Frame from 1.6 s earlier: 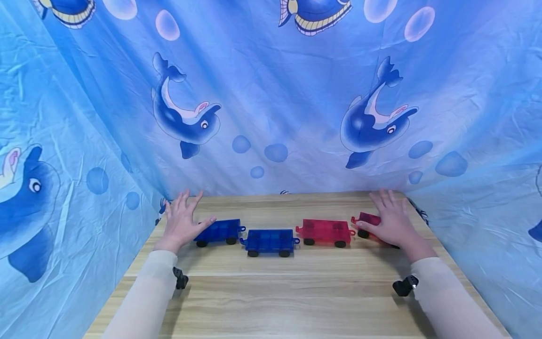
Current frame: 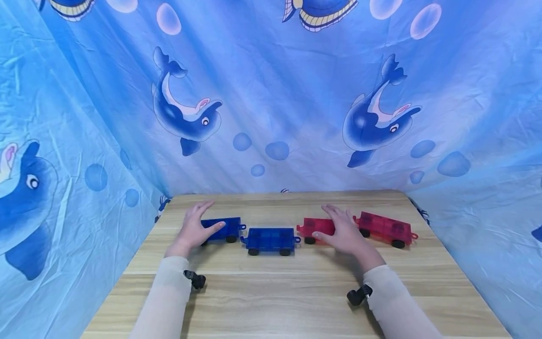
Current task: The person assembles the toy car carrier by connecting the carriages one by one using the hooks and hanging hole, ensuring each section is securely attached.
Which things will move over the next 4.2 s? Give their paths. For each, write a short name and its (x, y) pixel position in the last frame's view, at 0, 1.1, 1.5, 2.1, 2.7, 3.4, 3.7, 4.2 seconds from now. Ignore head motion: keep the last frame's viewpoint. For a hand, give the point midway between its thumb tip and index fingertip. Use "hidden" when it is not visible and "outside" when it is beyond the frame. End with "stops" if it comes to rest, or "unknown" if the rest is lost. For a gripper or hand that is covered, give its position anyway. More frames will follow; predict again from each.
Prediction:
left hand: (213, 213) (225, 224) (224, 230) (224, 232) (227, 231) (228, 235) stops
right hand: (314, 221) (279, 237) (278, 240) stops

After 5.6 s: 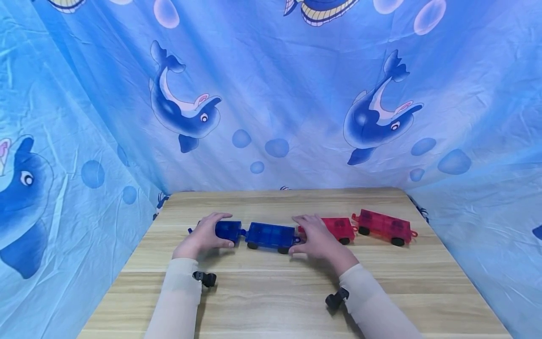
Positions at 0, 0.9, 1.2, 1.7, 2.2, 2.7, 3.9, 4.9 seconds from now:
left hand: (227, 230) (259, 226) (273, 233) (284, 241) (285, 241) (285, 239) stops
right hand: (285, 235) (310, 231) (313, 232) (316, 231) (317, 232) (319, 232) (313, 240) (311, 240)

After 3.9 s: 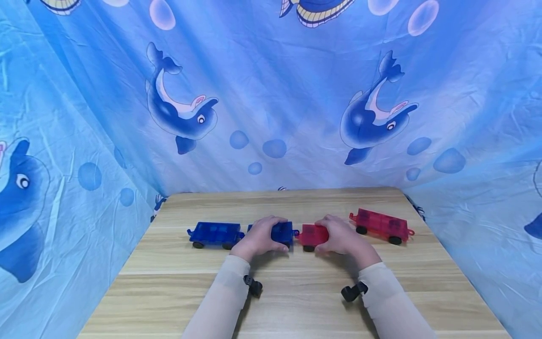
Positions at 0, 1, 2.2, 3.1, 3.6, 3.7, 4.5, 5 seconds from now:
blue toy carriage: (216, 234) (216, 234) (214, 233) (206, 233) (202, 232) stops
blue toy carriage: (270, 234) (269, 234) (268, 236) (259, 235) (255, 234) stops
red toy carriage: (325, 235) (324, 236) (324, 236) (314, 235) (310, 235) stops
left hand: (284, 236) (283, 235) (281, 239) (271, 239) (267, 238) (266, 238) (266, 236) (271, 233)
right hand: (311, 239) (309, 239) (309, 239) (302, 237) (301, 237) (301, 237) (315, 229) (329, 217)

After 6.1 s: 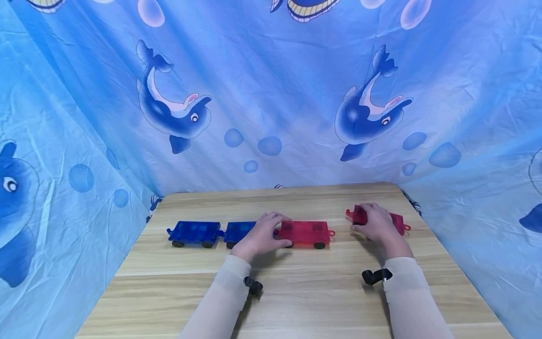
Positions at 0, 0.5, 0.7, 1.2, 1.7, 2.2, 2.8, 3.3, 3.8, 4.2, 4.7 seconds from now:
red toy carriage: (379, 220) (375, 221) (374, 224) (370, 228) (367, 229) (366, 229) (367, 231) (366, 231) (363, 233) stops
left hand: (287, 233) (293, 233) (296, 233) (306, 234) (311, 234) (317, 235) stops
right hand: (354, 216) (354, 219) (352, 221) (348, 226) (345, 228) (344, 228) (345, 231) (344, 232) (339, 234) stops

